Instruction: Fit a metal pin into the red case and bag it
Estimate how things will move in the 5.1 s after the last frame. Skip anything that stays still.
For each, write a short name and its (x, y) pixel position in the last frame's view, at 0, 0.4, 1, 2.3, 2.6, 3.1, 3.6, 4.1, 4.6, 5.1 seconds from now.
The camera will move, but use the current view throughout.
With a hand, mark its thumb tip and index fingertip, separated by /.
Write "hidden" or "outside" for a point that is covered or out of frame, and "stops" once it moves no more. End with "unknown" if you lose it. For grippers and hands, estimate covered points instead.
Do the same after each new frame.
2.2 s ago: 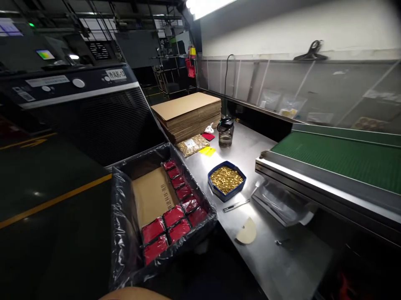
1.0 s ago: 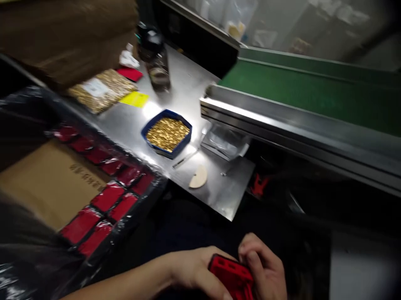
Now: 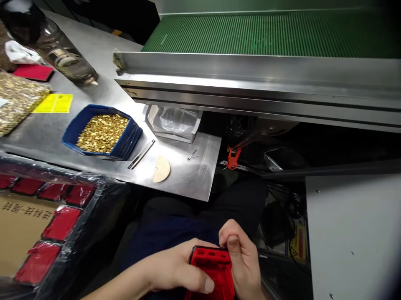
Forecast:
red case with black trim: (212, 273) (210, 266) (208, 269) (212, 283) (215, 283) (209, 279) (166, 260) (163, 256) (170, 255) (172, 258)
small metal nail clipper: (192, 156) (192, 156) (192, 156) (192, 156) (192, 156) (192, 156) (193, 158) (193, 203) (180, 235) (179, 235)
left hand: (213, 299)/(228, 282) (208, 294)/(219, 284) (207, 291)/(215, 283) (213, 299)/(210, 294) (216, 299)/(211, 291) (214, 289)/(214, 283) (142, 230)/(184, 218) (149, 273)/(175, 216) (170, 278)/(187, 214) (174, 280)/(189, 216)
right hand: (232, 236)/(221, 250) (229, 238)/(216, 248) (226, 236)/(212, 244) (215, 237)/(207, 242) (211, 244)/(209, 259) (223, 234)/(212, 238) (194, 163)/(188, 153) (187, 209)/(183, 199) (182, 243)/(175, 234) (185, 242)/(176, 235)

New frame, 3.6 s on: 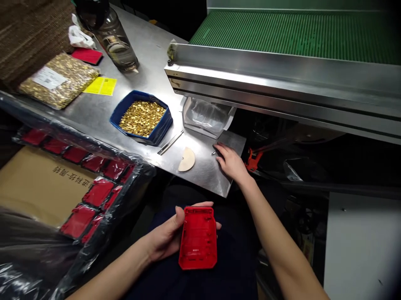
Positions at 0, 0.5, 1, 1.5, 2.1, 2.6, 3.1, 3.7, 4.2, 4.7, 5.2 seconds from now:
red case with black trim: (199, 238) (197, 234) (205, 234) (207, 237) (208, 238) (207, 241) (207, 243) (198, 231) (210, 221) (211, 217) (206, 219)
small metal nail clipper: (216, 152) (215, 193) (207, 218) (207, 219) (207, 216) (204, 215) (228, 185) (209, 165) stops
left hand: (182, 207)/(211, 206) (191, 244)/(203, 202) (213, 252)/(216, 203) (215, 255)/(217, 205) (207, 235)/(215, 206) (207, 241)/(218, 210) (205, 242)/(217, 211) (198, 223)/(204, 202) (202, 197)/(209, 196) (212, 213)/(218, 200) (201, 194)/(214, 207)
right hand: (220, 157)/(215, 147) (219, 198)/(214, 188) (214, 227)/(209, 217) (216, 226)/(210, 219) (218, 230)/(210, 220) (216, 227)/(206, 217) (232, 194)/(234, 187) (221, 184)/(219, 181) (217, 224)/(209, 228) (213, 218)/(204, 211) (206, 224)/(200, 226)

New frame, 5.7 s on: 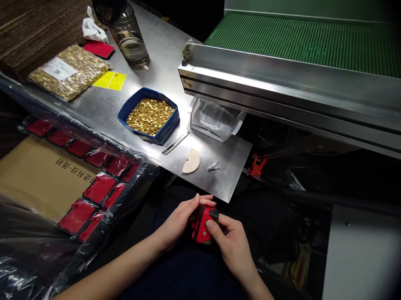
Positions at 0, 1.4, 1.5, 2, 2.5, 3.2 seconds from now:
red case with black trim: (205, 224) (204, 208) (194, 212) (174, 251) (170, 232) (179, 228)
beige half-round pad: (192, 162) (192, 162) (192, 162) (192, 162) (192, 171) (191, 228)
left hand: (201, 196)/(215, 206) (196, 239)/(179, 175) (177, 248)/(184, 178) (168, 230)/(198, 209) (163, 202)/(179, 201) (180, 201)/(190, 207)
right hand: (205, 223)/(199, 229) (218, 202)/(209, 197) (209, 205)/(201, 197) (185, 197)/(185, 206) (193, 177)/(194, 176) (191, 233)/(197, 233)

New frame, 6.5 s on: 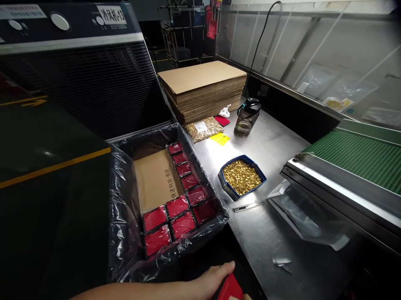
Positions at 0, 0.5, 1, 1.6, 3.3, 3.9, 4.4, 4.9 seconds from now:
red case with black trim: (230, 288) (233, 288) (231, 291) (234, 275) outside outside outside outside
left hand: (232, 258)/(237, 282) (234, 258)/(237, 281) (232, 251)/(241, 284) (246, 257)/(240, 257) outside (271, 287)/(266, 273) (265, 281)/(266, 281) (276, 275)/(276, 285)

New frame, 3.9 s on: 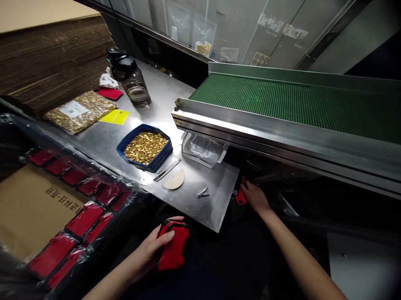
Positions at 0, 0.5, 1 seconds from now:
red case with black trim: (172, 246) (176, 248) (185, 237)
left hand: (175, 229)/(182, 219) (176, 227)/(186, 223) (185, 216)/(192, 220)
right hand: (248, 192)/(241, 187) (250, 199)/(252, 186) (240, 211)/(237, 210)

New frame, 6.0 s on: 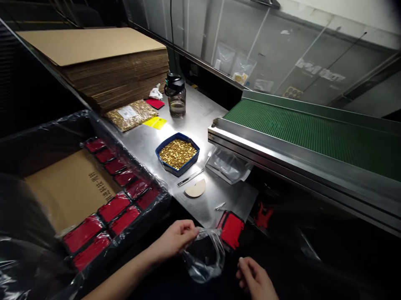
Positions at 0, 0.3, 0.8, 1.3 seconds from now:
red case with black trim: (231, 229) (231, 230) (259, 245) hidden
small clear plastic bag: (204, 255) (201, 234) (213, 245) (234, 242)
left hand: (202, 230)/(192, 239) (196, 212)/(187, 227) (208, 220)/(194, 234) (230, 250)/(222, 257)
right hand: (237, 258)/(233, 268) (232, 241)/(224, 241) (258, 257)/(258, 254) unknown

